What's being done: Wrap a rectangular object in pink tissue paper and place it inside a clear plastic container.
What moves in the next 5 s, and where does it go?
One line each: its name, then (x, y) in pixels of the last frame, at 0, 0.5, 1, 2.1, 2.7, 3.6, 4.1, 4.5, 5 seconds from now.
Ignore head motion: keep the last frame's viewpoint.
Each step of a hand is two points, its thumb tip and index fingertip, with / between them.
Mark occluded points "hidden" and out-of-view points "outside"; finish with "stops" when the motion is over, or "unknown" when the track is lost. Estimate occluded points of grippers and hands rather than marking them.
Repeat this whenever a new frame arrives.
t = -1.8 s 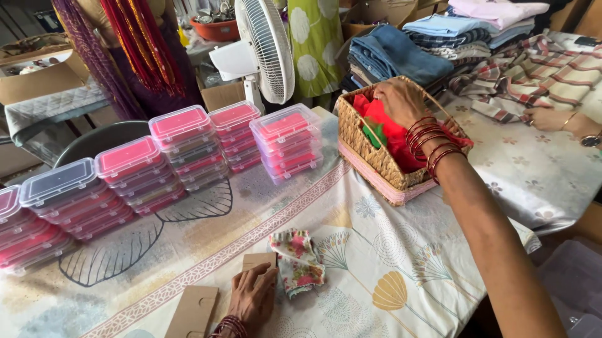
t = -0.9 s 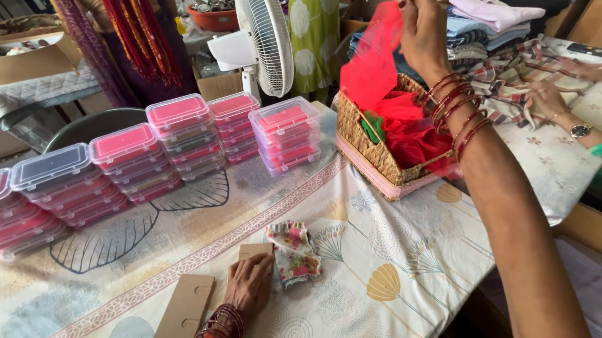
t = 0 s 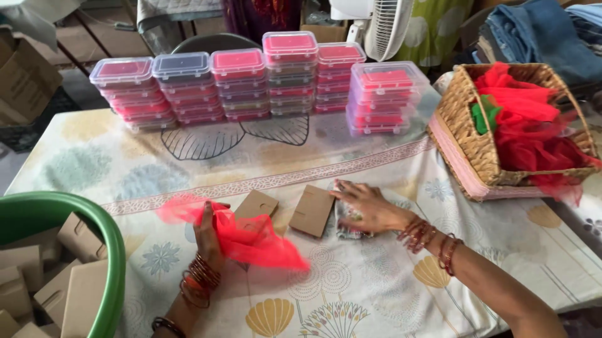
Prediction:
pink sheer wrapping sheet: (243, 235) (226, 254) (233, 260) (287, 218) (324, 186) (337, 192) (321, 162) (311, 127) (314, 192)
floral fabric scrap: (354, 216) (426, 200) (459, 194) stops
brown cardboard rectangle: (255, 208) (255, 208) (247, 219) (397, 185) stops
left hand: (199, 205)/(219, 206) (193, 201)/(216, 202) (182, 208)/(208, 208) (265, 169)/(292, 164) (267, 160)/(263, 159) (335, 147)/(324, 149) (302, 124)/(298, 123) (265, 132)/(268, 122) (272, 212)/(278, 196)
right hand: (339, 220)/(328, 188) (416, 187)/(405, 178) (253, 244)/(231, 215) (313, 229)/(309, 183) (389, 157)/(378, 157) (368, 198)/(368, 156) (340, 183)/(338, 172) (352, 132)/(360, 127) (358, 202)/(353, 191)

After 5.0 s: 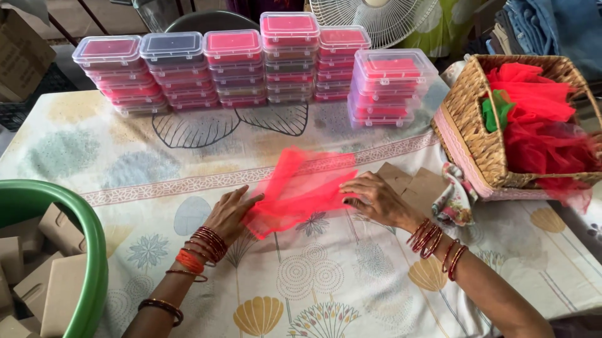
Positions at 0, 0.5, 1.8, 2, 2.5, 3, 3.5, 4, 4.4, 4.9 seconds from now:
pink sheer wrapping sheet: (299, 192) (300, 191) (307, 223) (303, 221) (304, 222) (300, 227) (311, 231) (307, 238) stops
brown cardboard rectangle: (391, 180) (391, 180) (391, 180) (391, 180) (391, 180) (391, 180) (391, 180) (382, 190) (362, 169) (288, 212)
left hand: (254, 212)/(261, 194) (267, 230)/(273, 216) (283, 185)/(279, 164) (251, 186)/(239, 165) (299, 272)/(293, 246) (252, 295)/(245, 291) (311, 244)/(305, 204) (314, 232)/(312, 194) (289, 196)/(285, 169) (263, 186)/(273, 168)
right hand: (346, 205)/(341, 193) (326, 202)/(326, 195) (322, 260)/(309, 229) (324, 259)/(310, 228) (337, 265)/(324, 231) (384, 272)/(379, 260) (382, 219)/(379, 197) (399, 208)/(370, 175) (358, 196)/(357, 151) (290, 231)/(286, 191)

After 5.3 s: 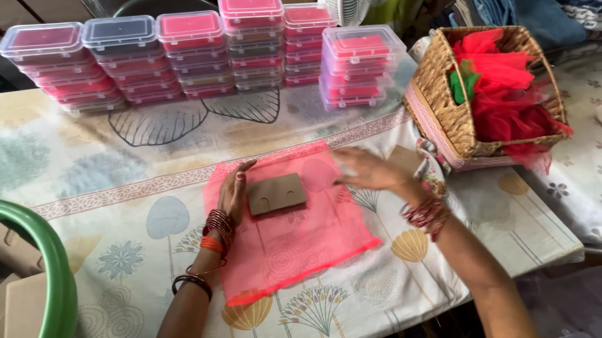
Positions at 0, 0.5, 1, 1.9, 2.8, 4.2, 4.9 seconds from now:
brown cardboard rectangle: (404, 161) (394, 174) (310, 152) (261, 195) (272, 195) (269, 195) (278, 192)
left hand: (240, 174)/(252, 160) (243, 177)/(254, 165) (237, 178)/(247, 166) (258, 218)/(243, 177) (256, 223)/(246, 173) (254, 224)/(245, 178) (260, 219)/(253, 178)
right hand: (332, 185)/(326, 148) (395, 181)/(386, 142) (336, 142)/(341, 132) (297, 199)/(298, 189) (301, 212)/(289, 173) (304, 210)/(290, 168) (309, 206)/(297, 165)

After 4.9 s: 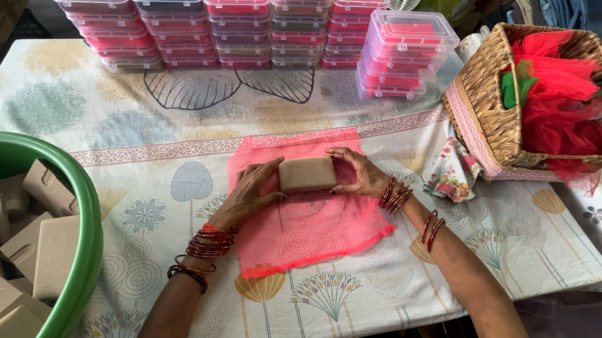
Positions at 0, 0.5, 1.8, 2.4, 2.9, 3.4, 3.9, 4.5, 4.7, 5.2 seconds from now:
pink sheer wrapping sheet: (308, 204) (308, 204) (309, 211) (309, 211) (311, 220) (308, 219) (311, 220) (310, 222) (310, 233) (308, 234)
floral fabric scrap: (452, 173) (452, 173) (452, 173) (452, 173) (452, 173) (452, 173) (452, 173) (452, 173) (452, 173) (475, 191)
brown cardboard rectangle: (308, 174) (305, 174) (302, 183) (306, 186) (306, 186) (306, 186) (305, 185) (310, 196) (312, 210) (309, 225)
left hand: (283, 199)/(281, 157) (282, 199)/(280, 158) (281, 146)/(273, 136) (287, 156)/(281, 153) (255, 215)/(263, 208) (220, 178)/(235, 177) (294, 196)/(287, 170) (292, 210)/(289, 188) (272, 214)/(290, 201) (250, 250)/(281, 223)
right hand: (333, 194)/(327, 150) (332, 194)/(326, 153) (312, 204)/(299, 160) (304, 167)/(295, 148) (360, 193)/(350, 188) (379, 177)/(355, 166) (323, 196)/(310, 162) (338, 194)/(323, 178) (352, 208)/(325, 200) (367, 233)/(336, 218)

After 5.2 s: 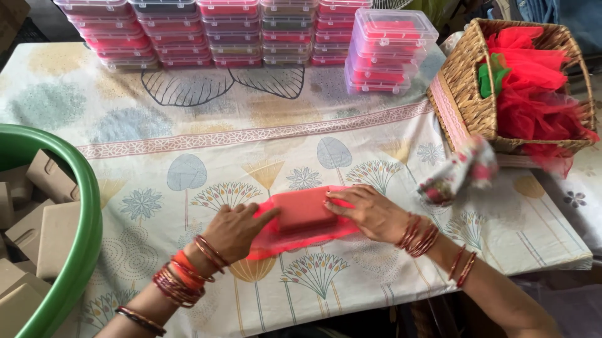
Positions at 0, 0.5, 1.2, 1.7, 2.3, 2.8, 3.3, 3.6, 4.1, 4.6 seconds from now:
pink sheer wrapping sheet: (304, 220) (299, 219) (307, 220) (307, 220) (307, 224) (309, 219) (316, 248) (317, 250) (322, 270) (326, 193)
floral fabric scrap: (458, 173) (480, 263) (484, 278) (309, 188) (128, 184) stops
brown cardboard rectangle: (304, 209) (306, 210) (308, 212) (308, 212) (309, 213) (311, 209) (318, 248) (317, 250) (322, 270) (326, 193)
left hand: (247, 232)/(276, 207) (333, 228)/(336, 201) (472, 247)/(470, 243) (289, 156)/(278, 153) (290, 189)/(279, 165) (300, 222)/(292, 195) (287, 265)/(305, 245) (305, 279)/(299, 237) (307, 306)/(301, 258) (279, 198)/(296, 181)
right hand: (357, 214)/(327, 200) (426, 183)/(428, 152) (477, 155)/(440, 153) (426, 152)/(407, 150) (325, 202)/(325, 183) (330, 225)/(330, 191) (355, 249)/(345, 238) (368, 283)/(341, 241) (354, 292)/(347, 246) (367, 189)/(353, 176)

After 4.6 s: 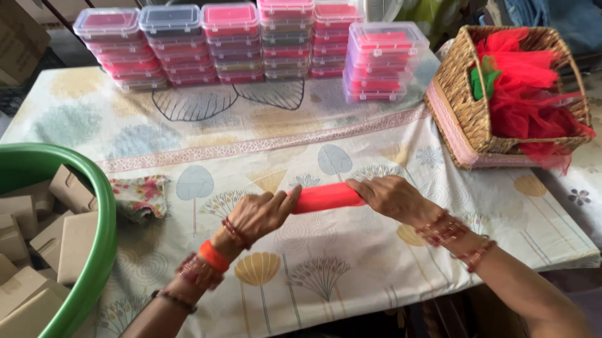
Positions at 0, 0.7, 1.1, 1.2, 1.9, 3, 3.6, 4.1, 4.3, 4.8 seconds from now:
pink sheer wrapping sheet: (325, 197) (321, 194) (320, 196) (319, 197) (315, 205) (323, 201) (318, 200) (332, 190) (323, 188) (306, 189)
brown cardboard rectangle: (325, 197) (319, 194) (318, 197) (318, 197) (315, 205) (323, 201) (318, 200) (332, 190) (323, 188) (306, 189)
left hand: (280, 202)/(296, 185) (288, 203)/(304, 185) (291, 205)/(306, 188) (291, 204)/(306, 187) (320, 185)/(325, 177) (334, 183)/(338, 176) (341, 185)/(339, 171) (341, 214)/(322, 168) (339, 222)/(334, 177) (326, 216)/(316, 180)
right hand: (364, 191)/(350, 179) (365, 183)/(344, 172) (333, 188)/(332, 187) (327, 191)/(324, 185) (322, 198)/(323, 187) (336, 184)/(319, 164) (332, 235)/(323, 200) (331, 232)/(330, 194) (348, 227)/(341, 193) outside

